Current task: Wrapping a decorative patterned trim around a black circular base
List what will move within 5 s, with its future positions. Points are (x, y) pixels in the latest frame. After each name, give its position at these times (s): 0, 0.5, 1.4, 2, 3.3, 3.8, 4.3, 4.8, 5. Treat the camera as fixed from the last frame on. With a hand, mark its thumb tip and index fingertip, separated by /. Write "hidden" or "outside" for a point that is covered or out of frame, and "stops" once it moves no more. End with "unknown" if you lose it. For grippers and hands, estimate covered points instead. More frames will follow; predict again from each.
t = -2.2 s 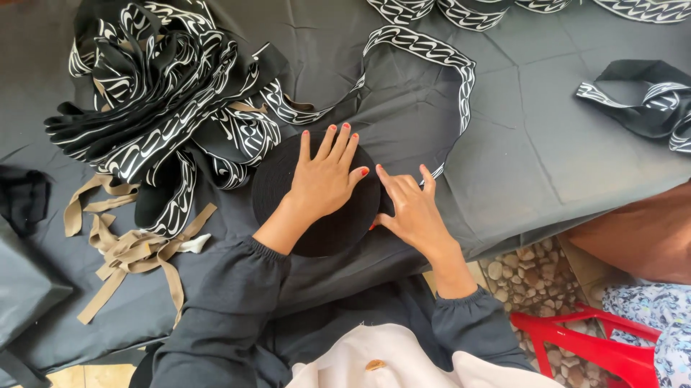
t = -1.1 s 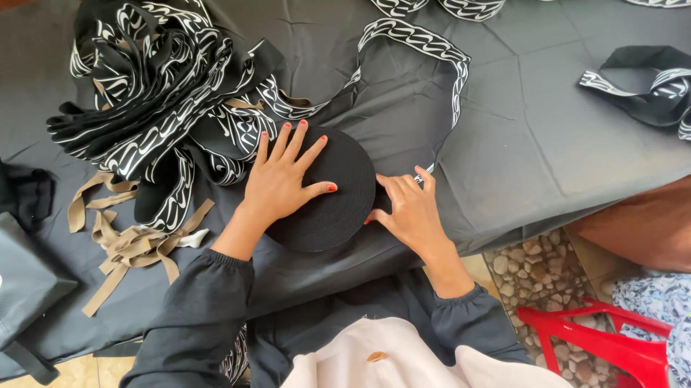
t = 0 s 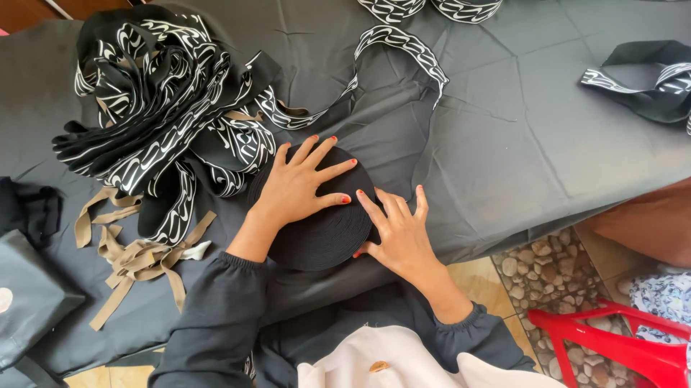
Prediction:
long black trim with white pattern: (402, 40) (393, 38) (391, 36) (391, 39) (393, 38) (389, 39) (387, 37) (378, 36) (379, 36)
left hand: (349, 200)/(352, 163) (341, 186)/(328, 153) (374, 204)/(374, 166) (375, 206)/(375, 169) (343, 171)/(328, 146) (331, 168)/(301, 158) (317, 171)/(308, 148) (328, 166)/(324, 142) (327, 164)/(324, 143)
right hand: (363, 249)/(359, 192) (384, 226)/(363, 181) (370, 240)/(386, 168) (330, 280)/(332, 259) (329, 248)/(325, 210) (330, 233)/(346, 184) (330, 229)/(334, 184) (336, 227)/(331, 180) (334, 224)/(342, 165)

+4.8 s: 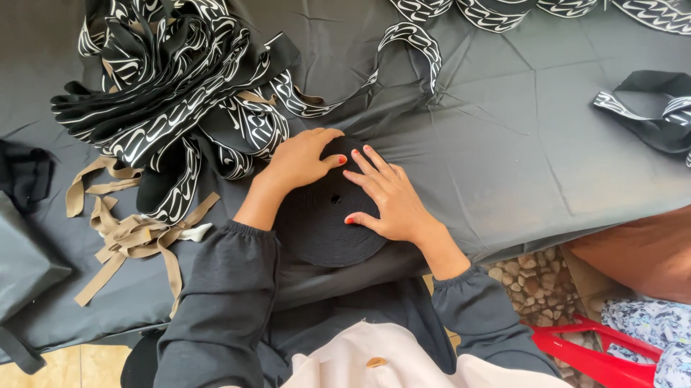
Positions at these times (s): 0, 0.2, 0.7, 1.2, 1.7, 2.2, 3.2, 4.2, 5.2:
black circular roll of trim: (334, 202) (335, 202) (336, 199) (337, 196) (338, 197) (339, 197) (344, 193) (345, 194) (351, 194)
long black trim with white pattern: (411, 33) (412, 33) (409, 33) (404, 33) (405, 33) (406, 32) (397, 33) (393, 36) (393, 42)
left hand: (343, 160)/(340, 135) (343, 157)/(340, 136) (337, 155)/(333, 135) (347, 146)/(350, 131) (351, 145)/(351, 131) (351, 148)/(352, 133) (341, 152)/(335, 129) (336, 158)/(333, 129) (336, 162)/(336, 131)
right hand: (345, 222)/(345, 175) (344, 218)/(359, 160) (331, 222)/(341, 172) (336, 220)/(339, 170) (349, 190)/(377, 143) (344, 207)/(372, 156) (347, 228)/(340, 177) (339, 208)/(343, 159) (339, 218)/(335, 161)

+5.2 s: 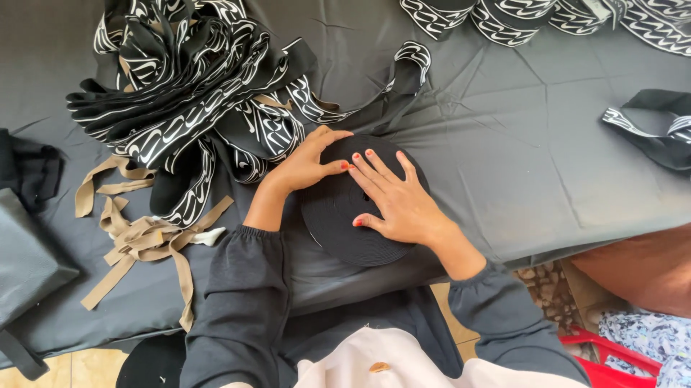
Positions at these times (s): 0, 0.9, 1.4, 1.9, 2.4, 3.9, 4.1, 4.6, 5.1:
long black trim with white pattern: (412, 52) (409, 59) (410, 58) (406, 62) (409, 65) (408, 83) (410, 84) (409, 82) (399, 88)
right hand: (352, 224)/(349, 167) (359, 217)/(361, 165) (354, 219)/(369, 169) (336, 246)/(344, 180) (350, 226)/(358, 172) (370, 216)/(365, 166) (372, 203)/(377, 155) (380, 206)/(390, 173) (381, 202)/(378, 171)

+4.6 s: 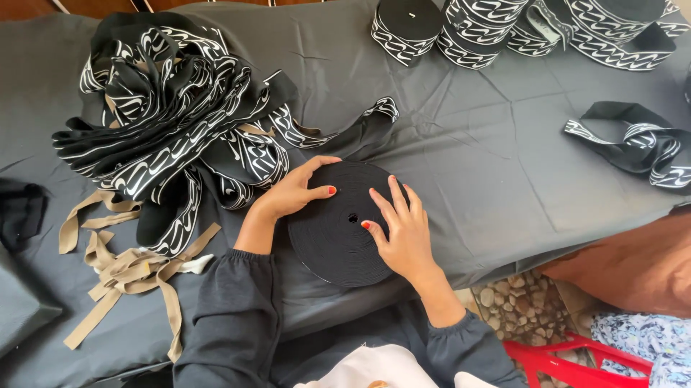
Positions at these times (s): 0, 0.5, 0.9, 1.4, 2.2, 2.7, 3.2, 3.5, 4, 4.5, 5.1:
long black trim with white pattern: (383, 107) (374, 112) (371, 114) (370, 116) (356, 117) (360, 118) (355, 121) stops
left hand: (335, 194)/(340, 161) (336, 194)/(338, 160) (337, 194)/(337, 159) (334, 194)/(335, 159) (336, 200)/(337, 158) (337, 200)/(338, 156) (337, 197)/(342, 159) (337, 193)/(345, 161) (334, 195)/(311, 129) (332, 185)/(344, 162) (330, 186)/(343, 162)
right hand: (365, 223)/(372, 191) (365, 219)/(360, 190) (368, 216)/(374, 181) (355, 225)/(357, 186) (360, 209)/(370, 164) (358, 206)/(364, 166) (351, 211)/(357, 168) (347, 214)/(360, 170) (319, 205)/(326, 150) (340, 213)/(357, 160) (338, 261)/(342, 202)

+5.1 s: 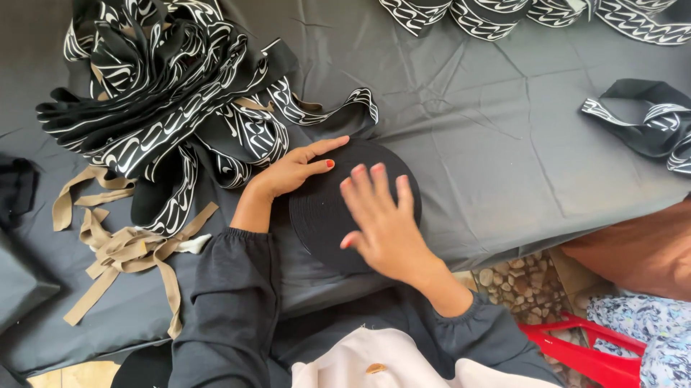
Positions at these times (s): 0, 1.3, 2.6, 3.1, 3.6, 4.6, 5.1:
black circular roll of trim: (355, 205) (361, 201) (363, 201) (361, 202) (363, 200) (368, 195) (368, 196)
long black trim with white pattern: (362, 98) (356, 102) (321, 123) (321, 122) (322, 121) (315, 118) (313, 120)
left hand: (333, 166)/(347, 141) (344, 169)/(349, 136) (337, 163)/(338, 121) (335, 160)/(346, 135) (334, 159)/(349, 135) (343, 169)/(347, 138) (340, 167)/(345, 139)
right hand: (340, 244)/(346, 183) (387, 195)/(397, 165) (347, 175)/(359, 115) (345, 181)/(350, 133) (381, 214)/(401, 176) (381, 198)/(380, 153) (342, 165)/(352, 112)

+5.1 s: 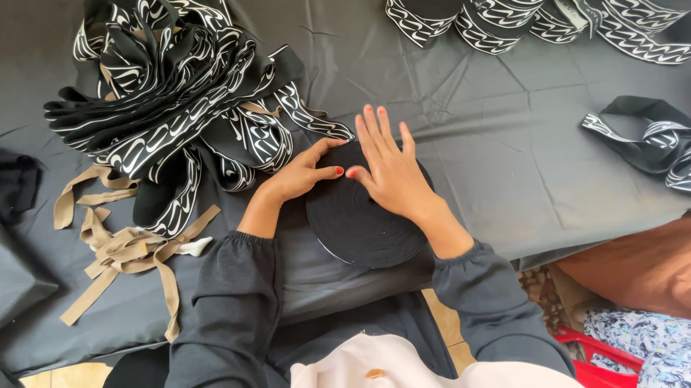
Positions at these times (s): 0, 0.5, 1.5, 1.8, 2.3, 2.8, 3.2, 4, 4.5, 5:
long black trim with white pattern: (318, 126) (298, 109) (296, 126) (241, 136) (455, 85) (361, 97) (313, 53) (422, 105) stops
left hand: (344, 173)/(349, 146) (344, 171)/(346, 137) (341, 172)/(346, 150) (321, 166)/(335, 142) (342, 169)/(349, 147) (345, 170)/(346, 142) (344, 175)/(350, 145) (350, 177)/(354, 148) (345, 173)/(349, 141) (351, 173)/(353, 143)
right hand: (345, 171)/(357, 120) (303, 121)/(301, 113) (299, 140)/(299, 128) (261, 154)/(252, 150) (492, 69)/(518, 34) (308, 133)/(306, 140) (344, 64)/(336, 48) (412, 145)/(404, 135) (361, 151)/(376, 104) (371, 169)/(380, 130)

